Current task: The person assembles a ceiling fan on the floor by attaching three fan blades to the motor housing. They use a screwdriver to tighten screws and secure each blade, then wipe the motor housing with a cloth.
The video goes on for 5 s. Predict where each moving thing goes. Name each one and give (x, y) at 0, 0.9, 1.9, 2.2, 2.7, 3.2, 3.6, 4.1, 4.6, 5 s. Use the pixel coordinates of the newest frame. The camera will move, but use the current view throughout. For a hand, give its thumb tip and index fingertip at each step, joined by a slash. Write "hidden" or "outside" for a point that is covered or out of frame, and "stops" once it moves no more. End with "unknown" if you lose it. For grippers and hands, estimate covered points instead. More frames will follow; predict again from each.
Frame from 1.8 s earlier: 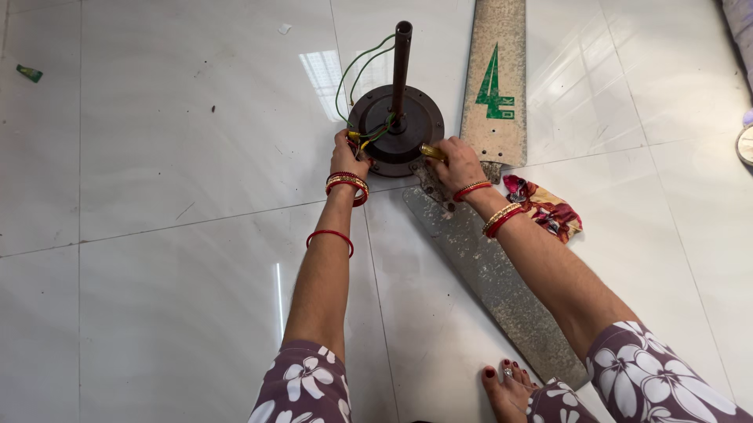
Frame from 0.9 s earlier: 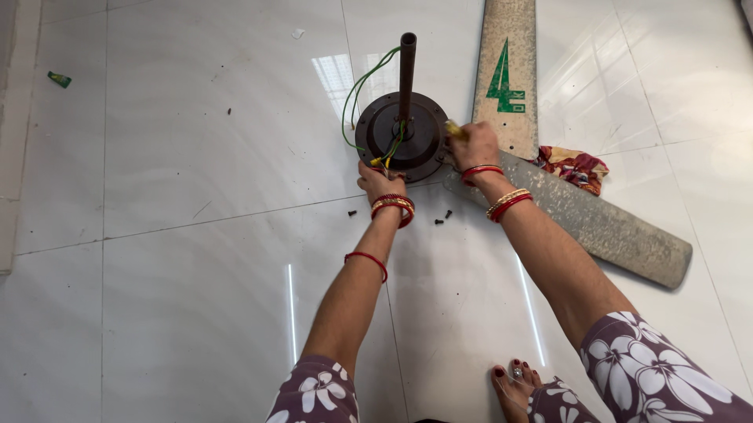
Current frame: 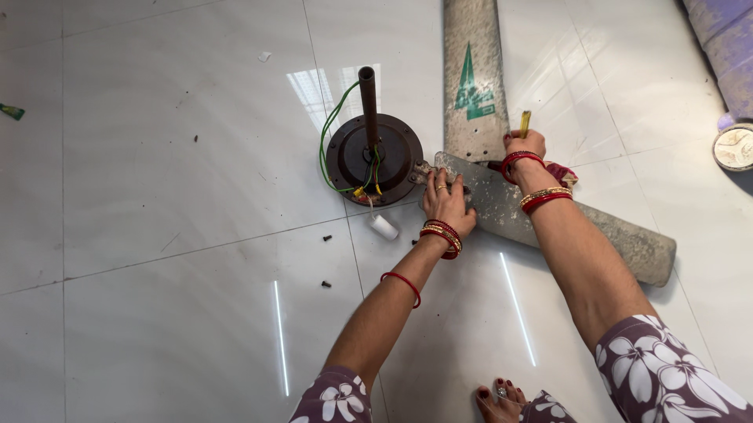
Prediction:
worn grey fan blade: hidden (305, 20) (225, 263) (247, 254) (250, 245) (250, 245) (250, 245) (250, 245) (243, 257) (240, 256)
yellow-handled screwdriver: (525, 125) (420, 107) (316, 254) (324, 240) (330, 234) (342, 258) (346, 264) (354, 237) (354, 233) (354, 215)
left hand: (470, 212)/(458, 175) (384, 80)/(327, 34) (296, 240)/(293, 241) (307, 229)/(307, 232) (318, 248)/(316, 245) (335, 276)/(331, 266) (333, 273)/(338, 268) (328, 247)/(330, 237) (323, 209)/(326, 217) (313, 178)/(319, 170)
right hand: (508, 139)/(513, 138) (407, 86)/(409, 89) (322, 246)/(315, 241) (331, 232)/(325, 227) (340, 226)/(334, 224) (346, 244)/(335, 233) (364, 258)/(359, 254) (363, 239)/(358, 235) (360, 236)/(355, 229) (365, 222)/(347, 206)

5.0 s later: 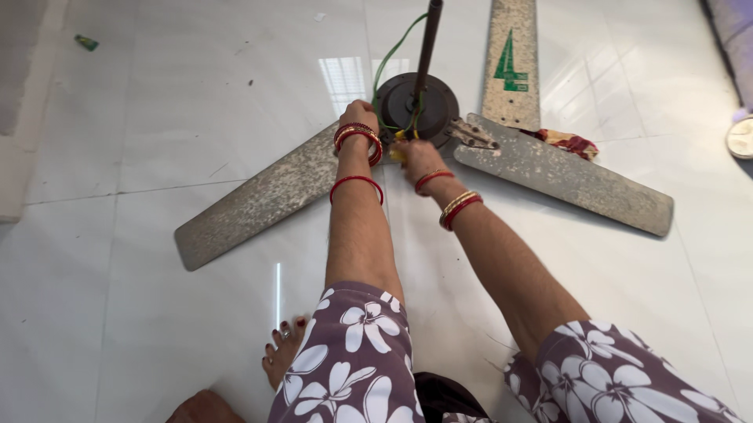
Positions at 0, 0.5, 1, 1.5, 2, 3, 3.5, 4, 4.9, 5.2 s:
worn grey fan blade: (277, 195) (276, 198) (282, 186) (283, 184) (283, 182) (283, 180) (282, 177) stops
yellow-handled screwdriver: (398, 155) (404, 155) (401, 106) (398, 111) (396, 112) (388, 117) (395, 80) (392, 83) (397, 94) (396, 85)
left hand: (365, 116)/(370, 112) (367, 122)/(379, 120) (386, 133)/(364, 109) (387, 134)/(376, 114) (388, 135)/(377, 112) (388, 133)/(379, 113) (394, 130)/(382, 112) (389, 126)/(388, 117) stops
right hand: (407, 163)/(392, 146) (412, 168)/(396, 138) (404, 116)/(404, 108) (407, 113)/(400, 108) (407, 117)/(402, 110) (401, 112)/(399, 113) (391, 90)/(394, 79) (395, 94)/(393, 84) (404, 102)/(403, 91) (397, 96)/(397, 82)

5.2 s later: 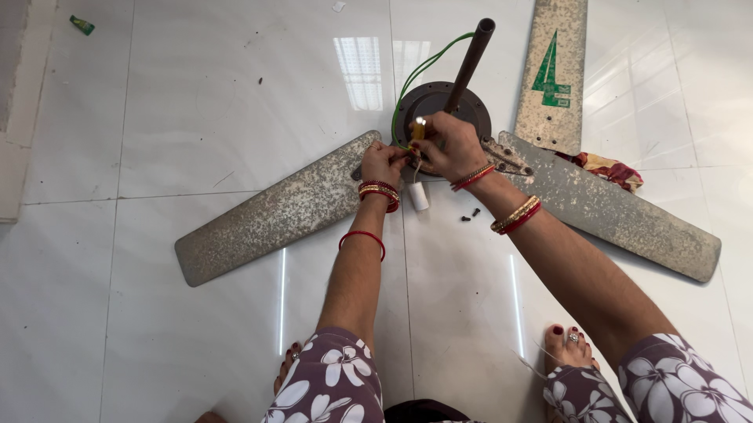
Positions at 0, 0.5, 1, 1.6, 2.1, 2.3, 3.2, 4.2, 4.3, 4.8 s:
yellow-handled screwdriver: (418, 130) (420, 133) (418, 131) (409, 140) (406, 142) (405, 139) (400, 130) (398, 126) (399, 129) (401, 132)
white cylindrical capacitor: (418, 196) (418, 196) (418, 196) (418, 196) (418, 196) (418, 196) (418, 196) (446, 182) (475, 161) (534, 78)
left hand: (403, 161)/(404, 155) (407, 160)/(406, 154) (407, 160)/(406, 154) (403, 159)/(403, 152) (406, 161)/(400, 153) (406, 160)/(400, 152) (407, 135)/(396, 129) stops
right hand: (417, 143)/(418, 127) (416, 141)/(421, 126) (411, 139)/(418, 115) (408, 135)/(398, 120) (405, 143)/(393, 124) (401, 138)/(395, 125) (419, 130)/(416, 106) (442, 192)/(450, 180) (469, 169)/(473, 157) (529, 82)/(543, 72)

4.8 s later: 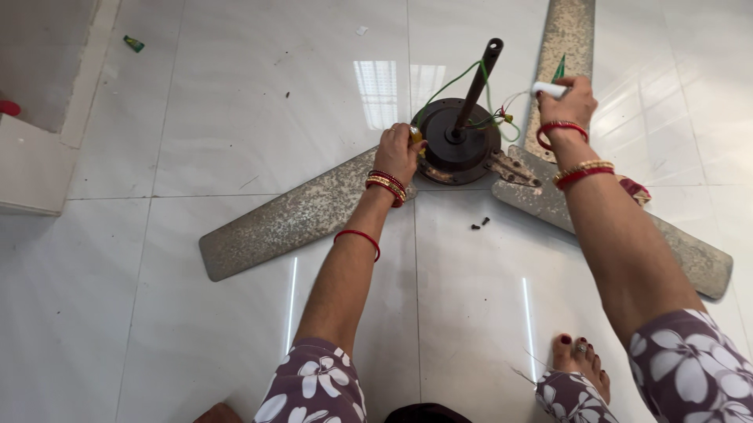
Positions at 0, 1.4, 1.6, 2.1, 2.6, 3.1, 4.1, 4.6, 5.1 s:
white cylindrical capacitor: (548, 89) (412, 107) stops
left hand: (424, 141)/(410, 137) (427, 143)/(419, 134) (425, 144)/(416, 134) (425, 142)/(419, 134) (422, 145)/(423, 135) (422, 149)/(422, 138) (423, 153)/(414, 116) stops
right hand: (543, 93)/(558, 83) (439, 140)/(418, 124) (439, 139)/(419, 126) (437, 139)/(420, 125) (428, 139)/(424, 126) (426, 140)/(423, 127) (431, 143)/(412, 133) stops

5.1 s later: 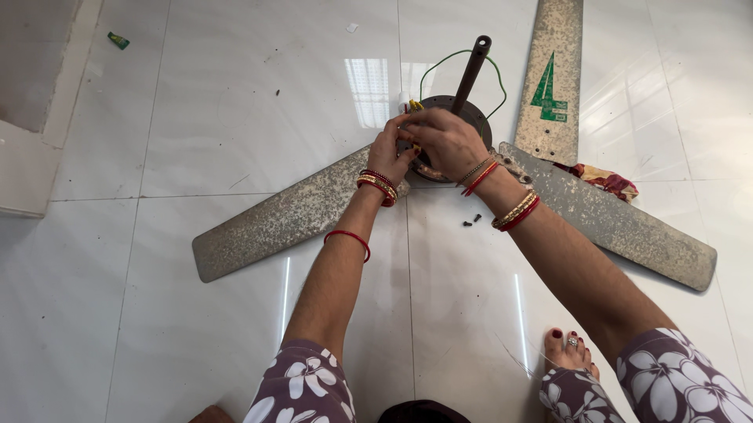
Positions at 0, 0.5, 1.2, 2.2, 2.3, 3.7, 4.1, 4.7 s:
yellow-handled screwdriver: (415, 147) (415, 151) (415, 153) (413, 142) (413, 146) (421, 139) (425, 119) hidden
left hand: (416, 152)/(407, 114) (415, 155)/(409, 118) (415, 154)/(411, 121) (414, 156)/(408, 124) (415, 156)/(410, 124) (390, 154)/(390, 134) (398, 141)/(397, 128) (402, 145)/(402, 133)
right hand: (418, 140)/(407, 128) (416, 141)/(408, 132) (415, 144)/(402, 134) (413, 145)/(410, 131) (414, 146)/(408, 136) (407, 146)/(427, 132) (426, 107)/(428, 104) (419, 143)/(412, 134)

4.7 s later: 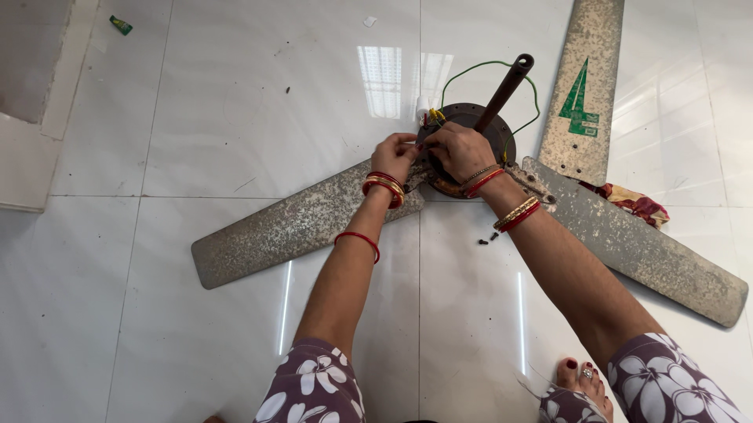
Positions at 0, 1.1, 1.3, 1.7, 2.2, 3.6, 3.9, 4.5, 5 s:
yellow-handled screwdriver: hidden hidden hidden hidden hidden (439, 161) (435, 142) (427, 146) (417, 145)
left hand: (416, 150)/(416, 138) (413, 166)/(405, 145) (400, 164)/(391, 153) (398, 163)/(390, 152) (406, 166)/(403, 145) (420, 164)/(413, 159) stops
right hand: (433, 150)/(427, 140) (434, 163)/(427, 159) (431, 161)/(431, 160) (429, 159)/(429, 158) (423, 159)/(424, 148) (440, 137)/(430, 124) (430, 142)/(427, 131) (423, 140)/(427, 126) (420, 143)/(415, 114)

